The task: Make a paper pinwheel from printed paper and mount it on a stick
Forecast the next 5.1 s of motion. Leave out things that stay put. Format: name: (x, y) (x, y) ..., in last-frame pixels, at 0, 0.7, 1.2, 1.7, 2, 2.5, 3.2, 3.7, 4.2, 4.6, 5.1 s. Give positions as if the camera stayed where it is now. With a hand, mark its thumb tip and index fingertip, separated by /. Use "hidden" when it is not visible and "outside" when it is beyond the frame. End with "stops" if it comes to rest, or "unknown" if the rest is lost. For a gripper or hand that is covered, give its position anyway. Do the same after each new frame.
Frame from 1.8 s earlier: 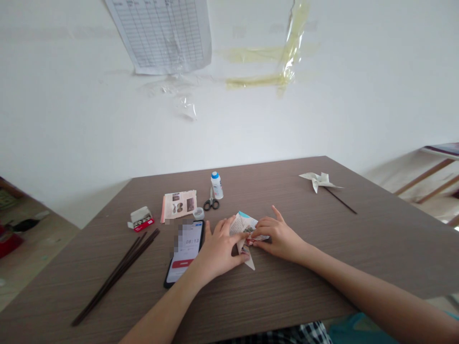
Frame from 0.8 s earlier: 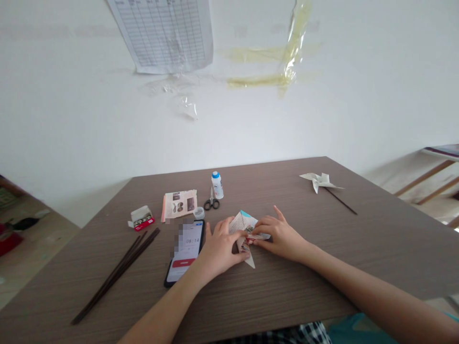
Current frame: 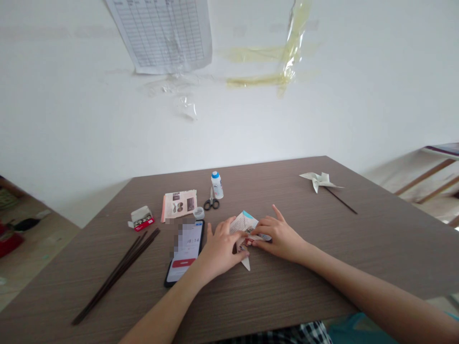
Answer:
left hand: (246, 255)/(248, 239) (243, 257)/(247, 240) (243, 255)/(246, 239) (243, 255)/(247, 239) (244, 255)/(247, 240) (240, 251)/(242, 234) (232, 243)/(242, 227) (235, 231)/(237, 225) (239, 243)/(237, 227) (237, 244)/(235, 226) (236, 244)/(233, 226)
right hand: (250, 239)/(249, 241) (250, 239)/(249, 242) (251, 239)/(249, 241) (250, 240)/(248, 241) (250, 241)/(248, 241) (251, 243)/(248, 241) (265, 235)/(245, 229) (256, 239)/(248, 232) (257, 237)/(249, 231) (256, 235)/(249, 232) (245, 203)/(239, 196)

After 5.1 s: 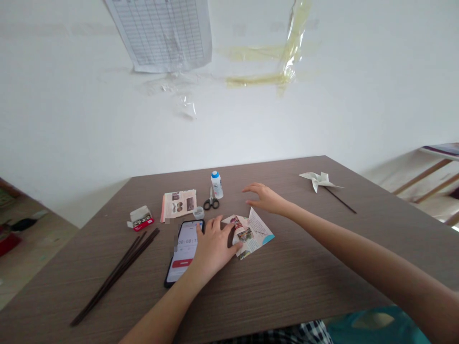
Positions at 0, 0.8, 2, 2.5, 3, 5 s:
white glue bottle with blue top: (217, 185) (215, 186) (260, 207) (258, 213) (252, 212) hidden
right hand: (245, 203)/(239, 196) (212, 193)/(212, 181) (258, 214)/(261, 203) (256, 211)/(259, 199) (247, 215)/(248, 198) unknown

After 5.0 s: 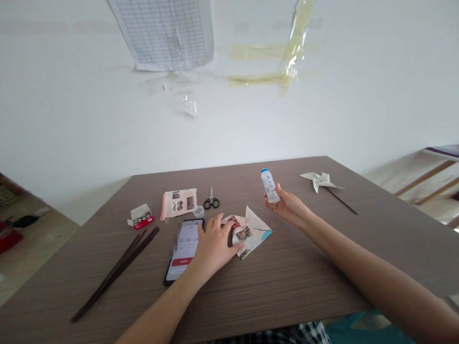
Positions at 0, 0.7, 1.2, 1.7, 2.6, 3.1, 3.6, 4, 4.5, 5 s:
white glue bottle with blue top: hidden (263, 195) (245, 187) (232, 186) (213, 184) stops

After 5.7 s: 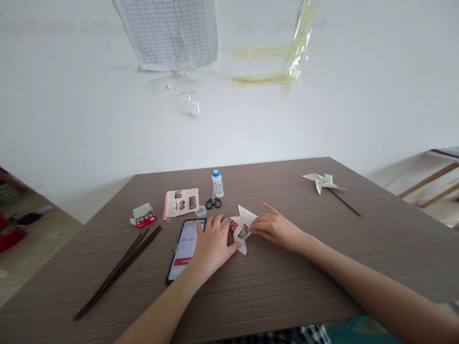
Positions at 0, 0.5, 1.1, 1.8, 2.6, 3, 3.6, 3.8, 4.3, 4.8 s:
left hand: (235, 242)/(233, 225) (235, 240)/(232, 223) (235, 242)/(236, 219) (236, 243)/(241, 226) (238, 244)/(243, 229) (239, 245)/(242, 228) (239, 245)/(237, 222) stops
right hand: (254, 231)/(247, 238) (250, 233)/(249, 238) (249, 230)/(251, 236) (251, 227)/(248, 234) (250, 234)/(244, 235) (250, 234)/(245, 235) (248, 237)/(241, 233) stops

